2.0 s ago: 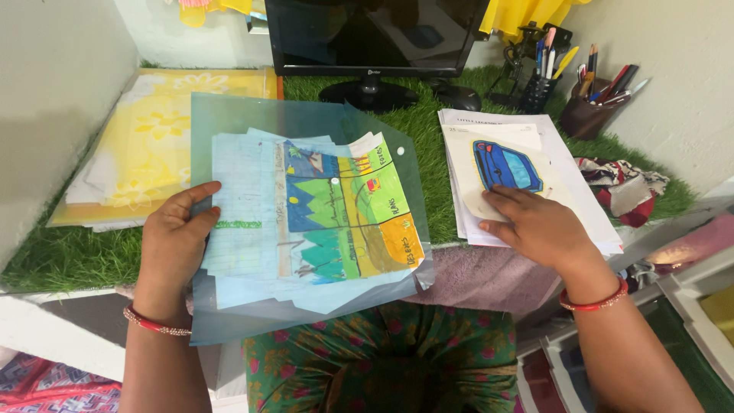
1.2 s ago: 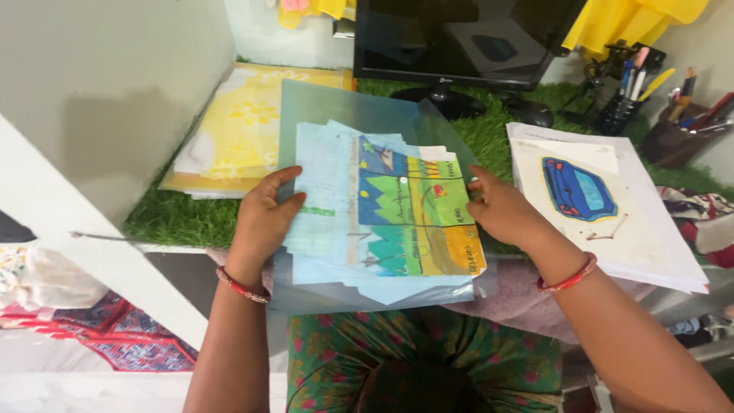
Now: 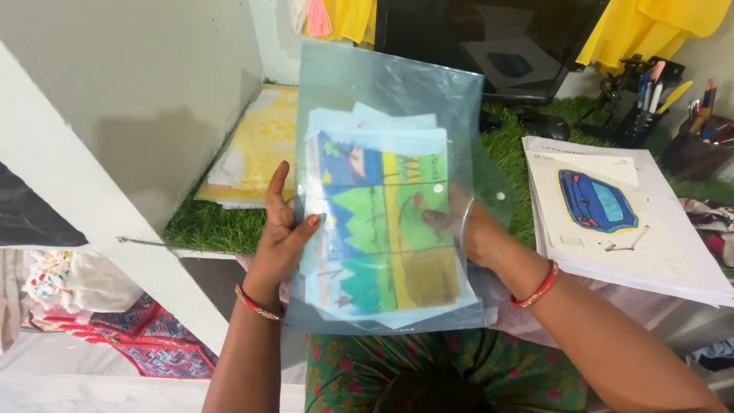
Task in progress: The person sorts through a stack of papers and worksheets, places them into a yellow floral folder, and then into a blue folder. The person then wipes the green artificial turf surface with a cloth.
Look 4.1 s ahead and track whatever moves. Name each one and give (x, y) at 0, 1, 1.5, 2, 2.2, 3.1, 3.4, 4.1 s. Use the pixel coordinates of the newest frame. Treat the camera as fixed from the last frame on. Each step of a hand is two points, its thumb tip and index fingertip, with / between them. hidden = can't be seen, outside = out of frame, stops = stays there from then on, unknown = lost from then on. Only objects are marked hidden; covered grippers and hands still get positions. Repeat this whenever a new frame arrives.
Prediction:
translucent blue plastic folder: (388, 193) (370, 221) (388, 213) (392, 206) stops
stack of drawings with colourful landscape on top: (384, 218) (628, 179) (624, 225) (617, 216) (609, 211) (597, 213) (605, 201) (642, 156)
stack of white worksheets with a blue car drawing: (614, 213) (614, 213) (614, 213) (614, 213) (614, 213) (628, 247) (632, 217) (704, 125)
left hand: (319, 218)/(287, 166) (299, 201)/(262, 162) (487, 306)/(480, 263) (589, 218)/(533, 186) (595, 216)/(544, 176) (559, 182)/(557, 188) (568, 184)/(571, 170) (578, 161)/(575, 142)
right hand: (422, 216)/(419, 187) (671, 177)/(679, 151) (657, 219)/(672, 203) (648, 210)/(681, 187) (646, 210)/(684, 184) (647, 232)/(639, 217) (650, 225)/(656, 191) (675, 196)/(699, 172)

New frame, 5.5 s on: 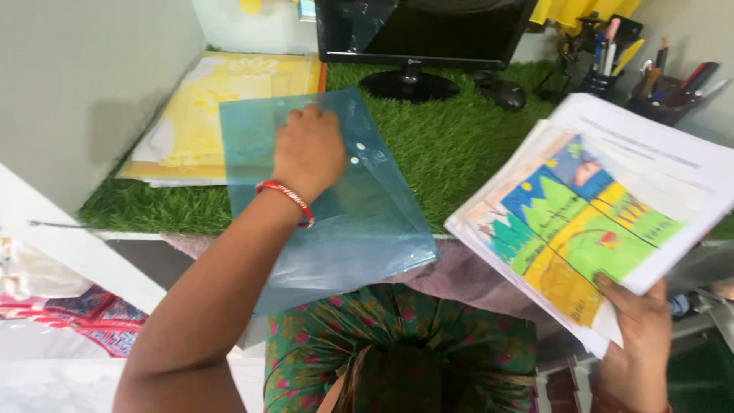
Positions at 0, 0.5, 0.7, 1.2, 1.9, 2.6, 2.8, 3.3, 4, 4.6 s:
translucent blue plastic folder: (327, 206) (327, 196) (327, 197) (322, 202) (316, 197) (310, 211) (312, 213) (318, 207) (326, 200) (332, 197)
stack of drawings with colourful landscape on top: (579, 224) (584, 195) (554, 193) (535, 169) (531, 163) (518, 146) (516, 147) (476, 176) (465, 195) (463, 197)
stack of white worksheets with a blue car drawing: (625, 178) (632, 99) (592, 116) (561, 108) (560, 97) (544, 96) (538, 98) (481, 143) (466, 174) (467, 172)
left hand: (344, 147)/(336, 128) (408, 222)/(436, 186) (399, 222)/(424, 196) (391, 220)/(402, 205) (392, 213)/(392, 210) (392, 202)/(407, 207) (390, 206)/(412, 212) (399, 214)/(382, 204) (399, 196)/(379, 177) (408, 177)/(387, 173)
right hand: (600, 277)/(621, 249) (610, 268)/(650, 228) (582, 244)/(599, 208) (570, 208)/(575, 170) (570, 201)/(577, 165) (559, 193)/(574, 150) (556, 193)/(566, 148) (524, 213)/(520, 175) (515, 225)/(503, 186) (510, 225)/(502, 184)

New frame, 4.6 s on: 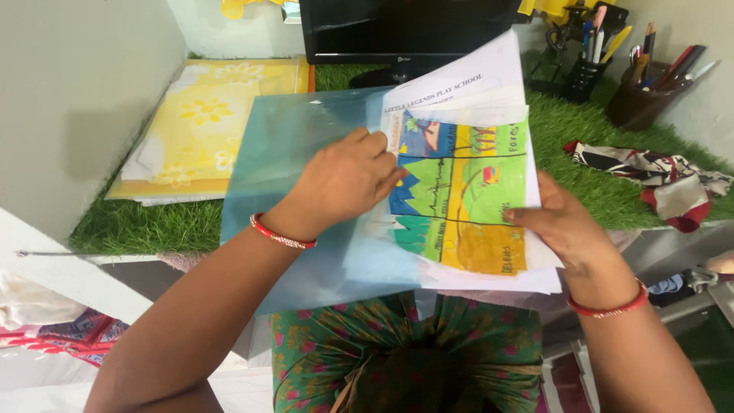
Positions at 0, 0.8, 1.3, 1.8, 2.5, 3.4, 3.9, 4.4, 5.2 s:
translucent blue plastic folder: (327, 206) (335, 231) (332, 238) (376, 259) (395, 265) (396, 268) (397, 272) (400, 277) (400, 278)
stack of drawings with colourful landscape on top: (459, 193) (378, 216) (368, 220) (392, 283) (401, 303) stops
stack of white worksheets with a blue car drawing: (461, 166) (374, 205) (359, 215) (372, 263) (389, 279) (393, 281) (395, 286) stops
left hand: (402, 178)/(381, 175) (349, 225)/(331, 182) (268, 295)/(220, 256) (324, 316)/(317, 287) (339, 338)/(342, 317) (358, 349)/(361, 328) stops
right hand: (508, 218)/(498, 177) (420, 214)/(417, 180) (417, 214)/(417, 183) (447, 283)/(446, 256) (474, 305)/(469, 276) (480, 293)/(481, 259) (471, 275)/(478, 242) (481, 263)/(475, 248) (445, 279)/(414, 263)

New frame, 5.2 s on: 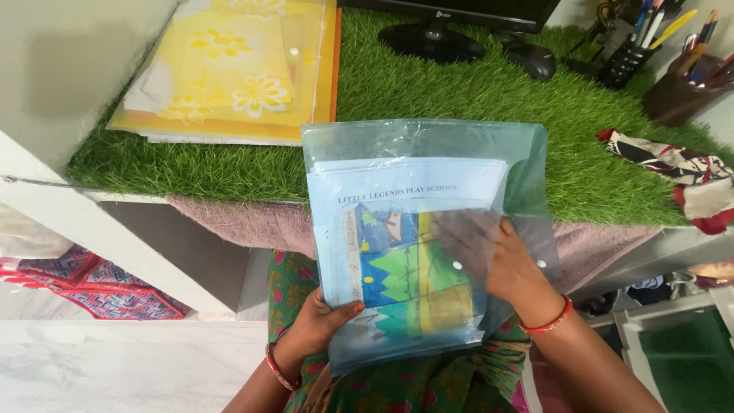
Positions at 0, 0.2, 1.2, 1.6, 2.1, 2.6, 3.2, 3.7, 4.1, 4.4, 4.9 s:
right hand: (462, 249)/(434, 229) (461, 240)/(438, 222) (495, 214)/(507, 190) (493, 227)/(497, 209) (496, 233)/(480, 218) (494, 214)/(483, 194) (472, 183)/(482, 176) (462, 179)/(485, 178) (484, 181)/(488, 176) (493, 204)/(492, 176) (484, 256)/(500, 208)

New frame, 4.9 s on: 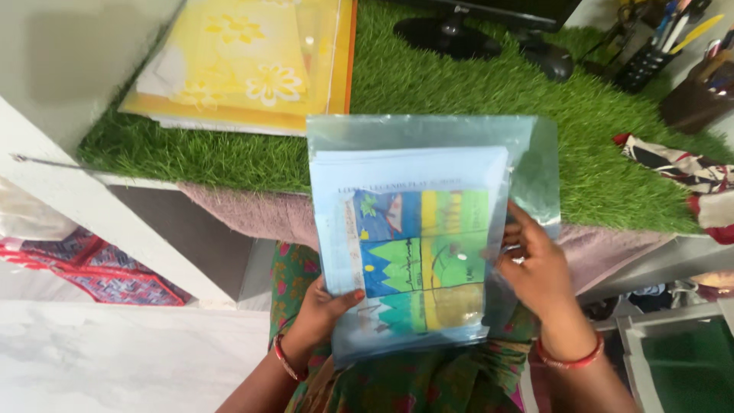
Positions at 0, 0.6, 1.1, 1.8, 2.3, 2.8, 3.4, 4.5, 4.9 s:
translucent blue plastic folder: (419, 235) (424, 228) (416, 222) (416, 223) (428, 158) (434, 185) (436, 189) (438, 195) (438, 198)
stack of drawings with colourful landscape on top: (417, 262) (425, 262) (415, 254) (418, 251) (435, 197) (439, 177) (441, 181) (448, 184) (448, 188)
stack of white worksheets with a blue car drawing: (411, 247) (417, 240) (404, 239) (412, 238) (425, 181) (432, 182) (435, 187) (438, 195) (438, 201)
left hand: (362, 294)/(362, 273) (367, 297)/(367, 273) (363, 293)/(359, 272) (370, 296)/(365, 275) (389, 261)/(382, 234) (412, 227)/(392, 184) (414, 235)/(393, 186) (405, 256)/(359, 188) (403, 254)/(353, 186)
right hand: (491, 253)/(510, 205) (481, 292)/(472, 263) (548, 264)/(589, 255) (463, 243)/(470, 238) (493, 196)/(496, 190) (482, 146)/(477, 137) (483, 154)/(471, 147) (488, 148)/(479, 139) (490, 152)/(483, 146)

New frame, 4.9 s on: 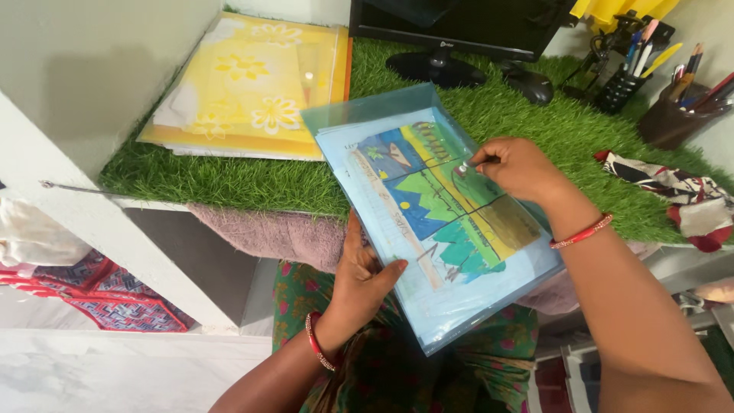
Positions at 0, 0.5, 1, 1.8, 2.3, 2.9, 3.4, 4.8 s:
translucent blue plastic folder: (434, 213) (435, 214) (437, 217) (416, 224) (421, 218) (446, 215) (440, 218) (261, 87)
stack of drawings with colourful landscape on top: (443, 204) (442, 206) (449, 216) (421, 225) (432, 218) (454, 207) (446, 208) (263, 81)
stack of white worksheets with a blue car drawing: (434, 216) (435, 214) (437, 219) (414, 234) (423, 227) (445, 217) (437, 219) (257, 87)
left hand: (402, 264)/(355, 203) (394, 252)/(355, 197) (468, 160)/(466, 156) (449, 175)/(440, 162) (458, 177)/(451, 161) (367, 266)/(364, 257) (404, 285)/(397, 235) (186, 141)/(172, 121)
right hand: (480, 171)/(473, 165) (478, 177)/(468, 172) (489, 182)/(472, 176) (539, 189)/(528, 179) (549, 190)/(539, 178) (560, 206)/(565, 192) (546, 247)/(554, 218) (311, 171)/(325, 112)

